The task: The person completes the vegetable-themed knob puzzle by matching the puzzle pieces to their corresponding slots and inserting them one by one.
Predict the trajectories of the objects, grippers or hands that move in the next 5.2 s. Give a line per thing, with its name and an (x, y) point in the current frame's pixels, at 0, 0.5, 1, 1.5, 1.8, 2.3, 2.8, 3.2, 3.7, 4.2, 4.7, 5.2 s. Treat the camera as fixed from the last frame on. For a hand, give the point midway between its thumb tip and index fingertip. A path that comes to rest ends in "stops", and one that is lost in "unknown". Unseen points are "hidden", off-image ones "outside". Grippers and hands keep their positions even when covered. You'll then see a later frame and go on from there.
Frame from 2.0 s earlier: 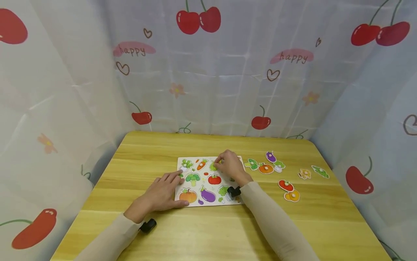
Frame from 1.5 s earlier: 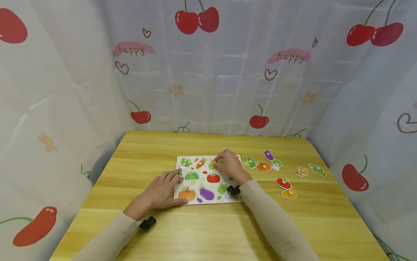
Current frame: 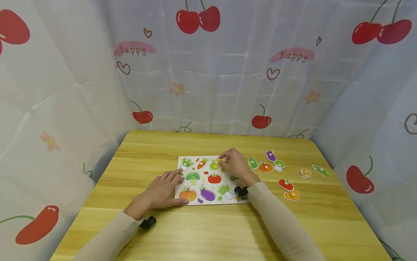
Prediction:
right hand: (221, 162) (225, 161) (228, 161) (234, 162) (238, 163) (246, 166) (256, 169) (265, 174) (277, 183) (286, 190) stops

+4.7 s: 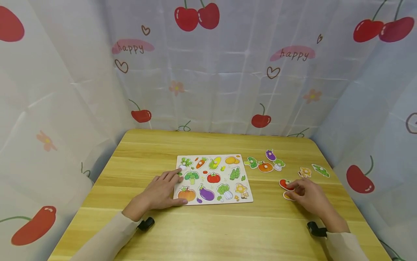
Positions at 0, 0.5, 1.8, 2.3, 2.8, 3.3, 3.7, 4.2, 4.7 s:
orange potato puzzle piece: (288, 196) (288, 196) (282, 193) (276, 190) (270, 184) (264, 179) (260, 176) (256, 171) (250, 167)
right hand: (288, 193) (286, 191) (280, 193) (275, 189) (271, 182) (266, 177) (261, 173) (258, 169) (252, 165)

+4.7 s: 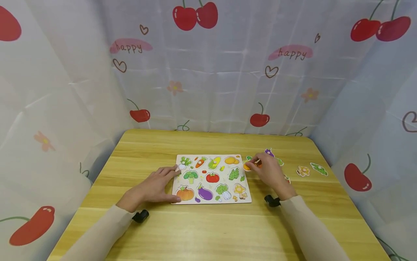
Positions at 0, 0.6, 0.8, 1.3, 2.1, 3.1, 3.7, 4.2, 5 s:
orange potato puzzle piece: (249, 166) (240, 161) (237, 160) (232, 160) stops
right hand: (251, 164) (242, 160) (239, 159) (235, 157) (232, 158) (232, 161) (233, 161) (235, 160) (250, 158)

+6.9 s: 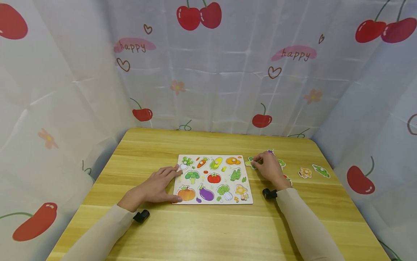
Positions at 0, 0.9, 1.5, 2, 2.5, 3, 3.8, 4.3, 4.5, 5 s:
green broccoli puzzle piece: (252, 162) (251, 158) (245, 157) (235, 160) (230, 161) (224, 163) (211, 166) (203, 169) (199, 170) (192, 176)
right hand: (254, 162) (254, 159) (249, 158) (239, 160) (233, 162) (227, 163) (214, 167) (205, 169) (202, 171) (195, 175)

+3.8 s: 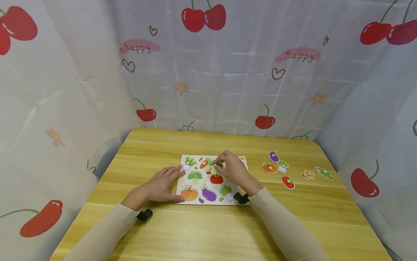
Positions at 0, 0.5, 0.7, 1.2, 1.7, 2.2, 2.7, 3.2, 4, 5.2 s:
green broccoli puzzle piece: (214, 166) (205, 169) (202, 171) (195, 176) stops
right hand: (216, 167) (207, 170) (205, 171) (198, 175) (195, 175) (194, 176) (194, 176) (194, 176) (208, 172) (242, 169)

